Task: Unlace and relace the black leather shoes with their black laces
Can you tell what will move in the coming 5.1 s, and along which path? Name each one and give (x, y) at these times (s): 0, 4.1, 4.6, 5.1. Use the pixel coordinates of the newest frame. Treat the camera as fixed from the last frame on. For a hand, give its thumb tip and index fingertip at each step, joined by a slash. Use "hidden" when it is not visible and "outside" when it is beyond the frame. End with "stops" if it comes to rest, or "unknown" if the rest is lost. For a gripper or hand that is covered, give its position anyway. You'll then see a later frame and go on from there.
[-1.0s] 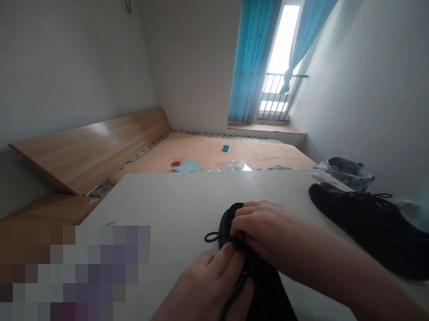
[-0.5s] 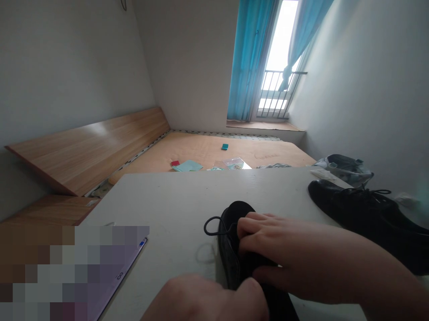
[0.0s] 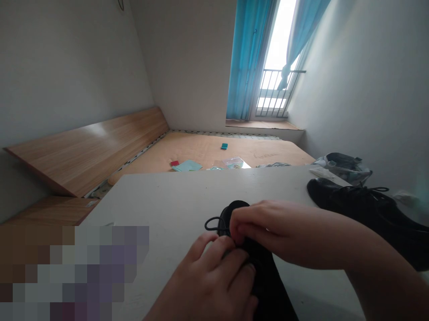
black leather shoe: (261, 267) (147, 174) stops
black leather shoe: (370, 214) hidden (296, 247) (233, 271)

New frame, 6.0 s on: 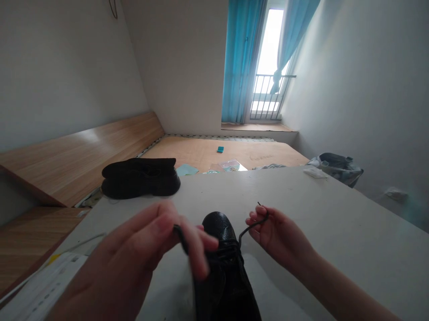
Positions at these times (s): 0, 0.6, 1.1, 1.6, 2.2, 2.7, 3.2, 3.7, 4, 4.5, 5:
black leather shoe: (225, 272) (226, 273) (221, 260) (212, 253) (226, 265) (220, 265) (228, 276) (231, 273) (229, 271) (232, 276) (222, 280)
black shoelace: (240, 239) (249, 254) (239, 252) (233, 253) (260, 271) (239, 258) (234, 248) (252, 251) (278, 236) (236, 254) (228, 247)
left hand: (180, 217)/(177, 260) (223, 290)/(230, 265) outside/(228, 312) unknown
right hand: (259, 209)/(263, 216) (242, 242)/(238, 250) (241, 274)/(234, 262) (250, 265)/(251, 280) (261, 227)/(255, 243) (239, 255)/(233, 258) (240, 249)/(232, 256) (254, 217)/(257, 248) (313, 200)/(327, 238) (240, 241)/(237, 248) (235, 249)/(230, 252)

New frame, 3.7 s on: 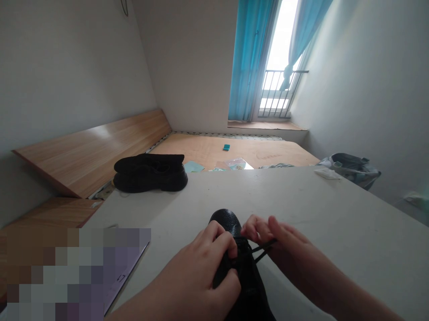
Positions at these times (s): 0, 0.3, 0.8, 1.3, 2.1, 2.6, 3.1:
black leather shoe: (243, 270) (240, 269) (244, 274) (233, 276) (239, 272) (235, 271) (233, 266)
black shoelace: (258, 250) (284, 237) (241, 254) (235, 249) (275, 225) hidden hidden
left hand: (229, 271)/(236, 268) (230, 271)/(235, 264) (236, 272)/(250, 264) (207, 275)/(222, 224) (225, 251)/(227, 246) (226, 253)/(230, 257) (226, 224)/(228, 237)
right hand: (267, 215)/(269, 248) (335, 201)/(349, 241) (250, 239)/(247, 246) (246, 247)/(240, 250) (328, 192)/(336, 226) unknown

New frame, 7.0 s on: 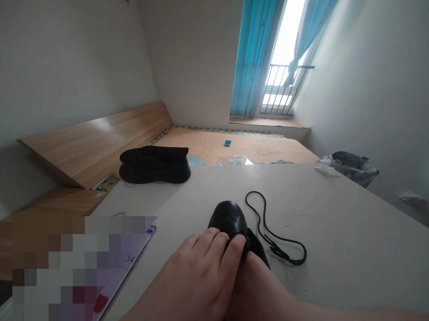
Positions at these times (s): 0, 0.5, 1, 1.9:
left hand: (226, 278)/(244, 241) (229, 266)/(242, 239) (228, 261)/(240, 235) (236, 280)/(238, 266)

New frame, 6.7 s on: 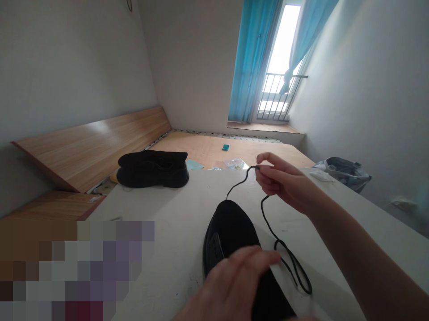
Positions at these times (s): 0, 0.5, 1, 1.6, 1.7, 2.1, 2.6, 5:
black leather shoe: hidden (218, 269) (218, 269) (218, 269) (218, 269) (218, 269) (218, 269) (216, 240)
black shoelace: (269, 223) (269, 214) (275, 192) (248, 188) (253, 181) (290, 155) (308, 199) hidden
black insole: hidden (251, 260) (256, 270) (262, 265) (262, 265) (262, 265) (247, 247) (234, 228)
right hand: (258, 167)/(259, 171) (266, 188)/(246, 178) (296, 203)/(272, 140) (262, 193)/(262, 211) (278, 174)/(276, 190) (371, 143)/(373, 187) (315, 166)/(313, 215) (232, 295)/(232, 293)

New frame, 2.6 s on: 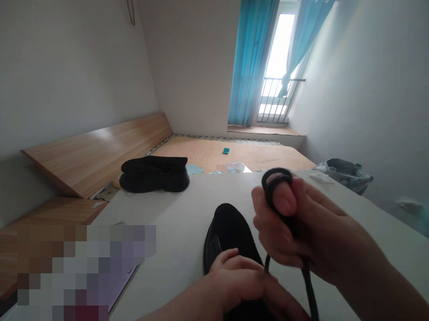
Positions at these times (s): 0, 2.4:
black leather shoe: (213, 254) (213, 242)
black insole: (238, 245) (229, 229)
left hand: (292, 317)/(308, 317) (238, 286)/(245, 308)
right hand: (291, 171)/(289, 214) (229, 295)/(230, 294)

